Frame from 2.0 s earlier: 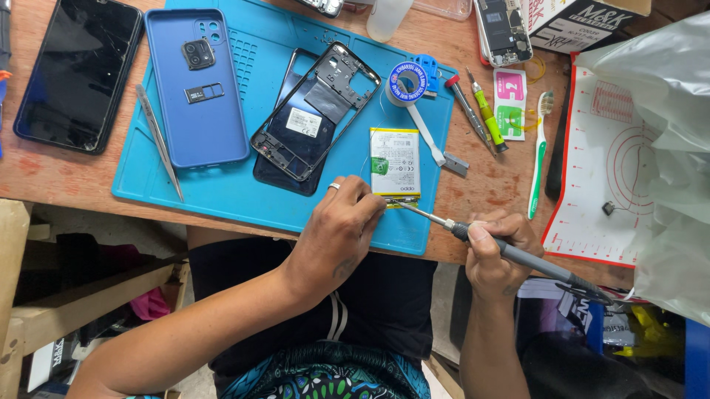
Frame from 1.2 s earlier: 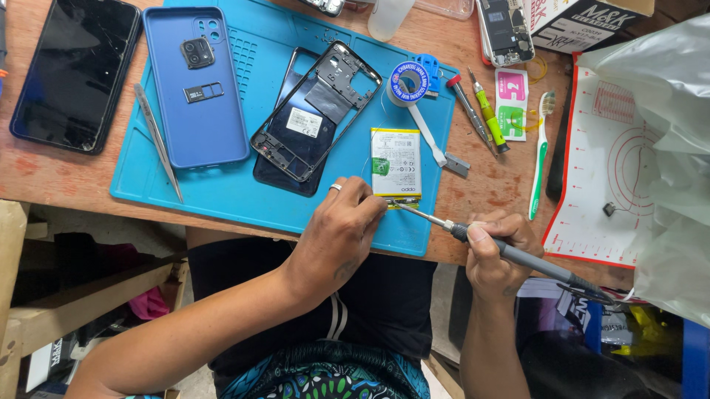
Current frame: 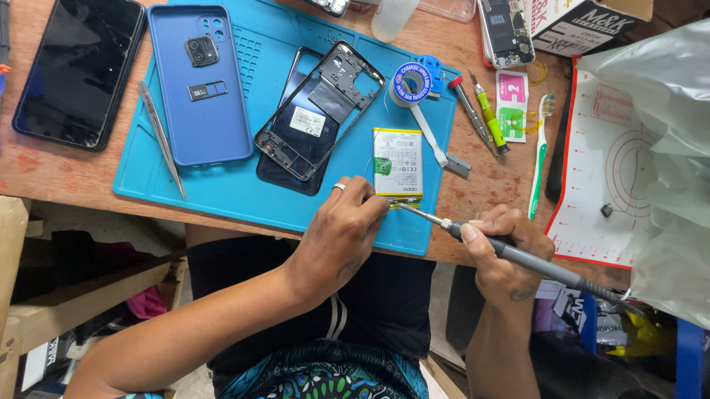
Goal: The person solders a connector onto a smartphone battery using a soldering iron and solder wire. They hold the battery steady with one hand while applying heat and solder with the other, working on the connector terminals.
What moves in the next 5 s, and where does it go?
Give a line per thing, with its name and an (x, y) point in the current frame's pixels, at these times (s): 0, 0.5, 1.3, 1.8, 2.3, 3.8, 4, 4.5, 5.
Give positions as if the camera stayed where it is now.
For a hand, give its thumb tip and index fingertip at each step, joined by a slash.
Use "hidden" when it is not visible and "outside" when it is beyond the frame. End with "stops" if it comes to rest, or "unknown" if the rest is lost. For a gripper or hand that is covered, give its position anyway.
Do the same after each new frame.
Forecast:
grey soldering iron: (505, 250) (516, 258) (529, 250) (527, 243) (515, 245) (504, 249) (504, 249) (505, 250) (609, 276)
left hand: (380, 214)/(383, 209) (379, 216)/(381, 212) (384, 213)/(383, 205) (377, 201)/(376, 196) (378, 208)/(386, 200) (375, 209)/(386, 204) (373, 208)/(385, 204) (376, 211)/(386, 205) (378, 201)/(374, 188)
right hand: (467, 229)/(481, 234) (479, 234)/(493, 238) (515, 234)/(522, 239) (511, 229)/(520, 233) (492, 226)/(500, 229) (476, 229)/(487, 234) (476, 228)/(488, 233) (480, 229)/(489, 234) (591, 263)/(587, 275)

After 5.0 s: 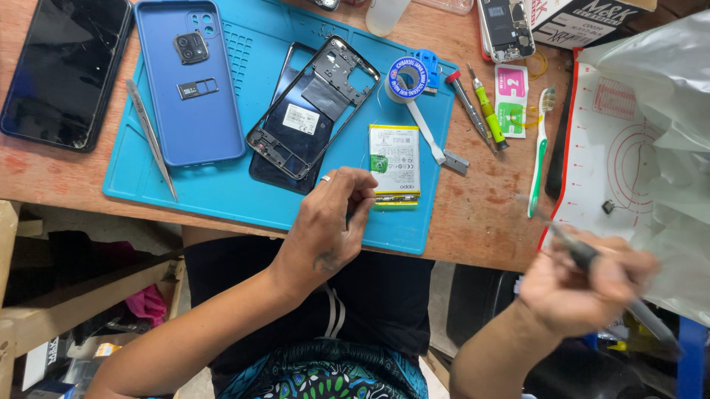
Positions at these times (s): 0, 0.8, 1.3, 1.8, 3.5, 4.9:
grey soldering iron: (605, 275) (511, 241) (506, 243) stops
right hand: (587, 261)/(583, 274) (486, 222)/(496, 228) (483, 224)/(491, 228) stops

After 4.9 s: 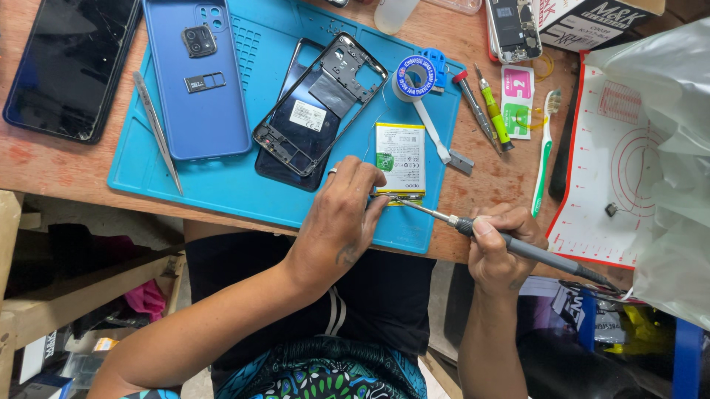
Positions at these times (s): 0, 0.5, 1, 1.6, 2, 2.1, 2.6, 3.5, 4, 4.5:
left hand: (386, 201)/(380, 183) (386, 202)/(381, 185) (383, 201)/(380, 191) (386, 203)/(379, 194) stops

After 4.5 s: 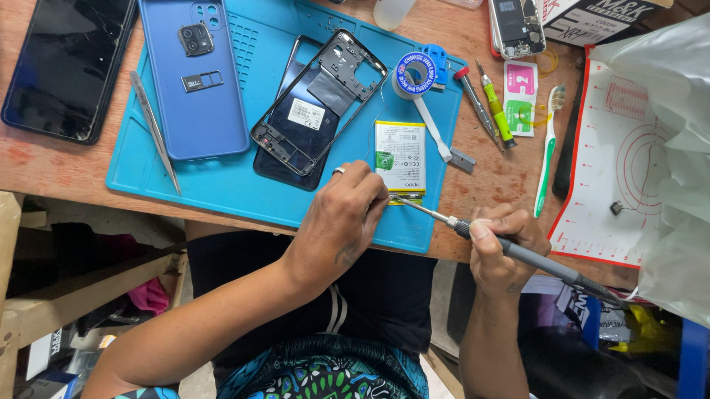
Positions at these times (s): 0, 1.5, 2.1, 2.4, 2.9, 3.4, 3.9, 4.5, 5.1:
left hand: (385, 202)/(378, 200) (384, 204)/(379, 200) (385, 204)/(381, 201) (385, 204)/(379, 200) (385, 203)/(381, 200) (382, 205)/(387, 197) (382, 208)/(389, 193) (385, 201)/(396, 188) (382, 207)/(402, 183)

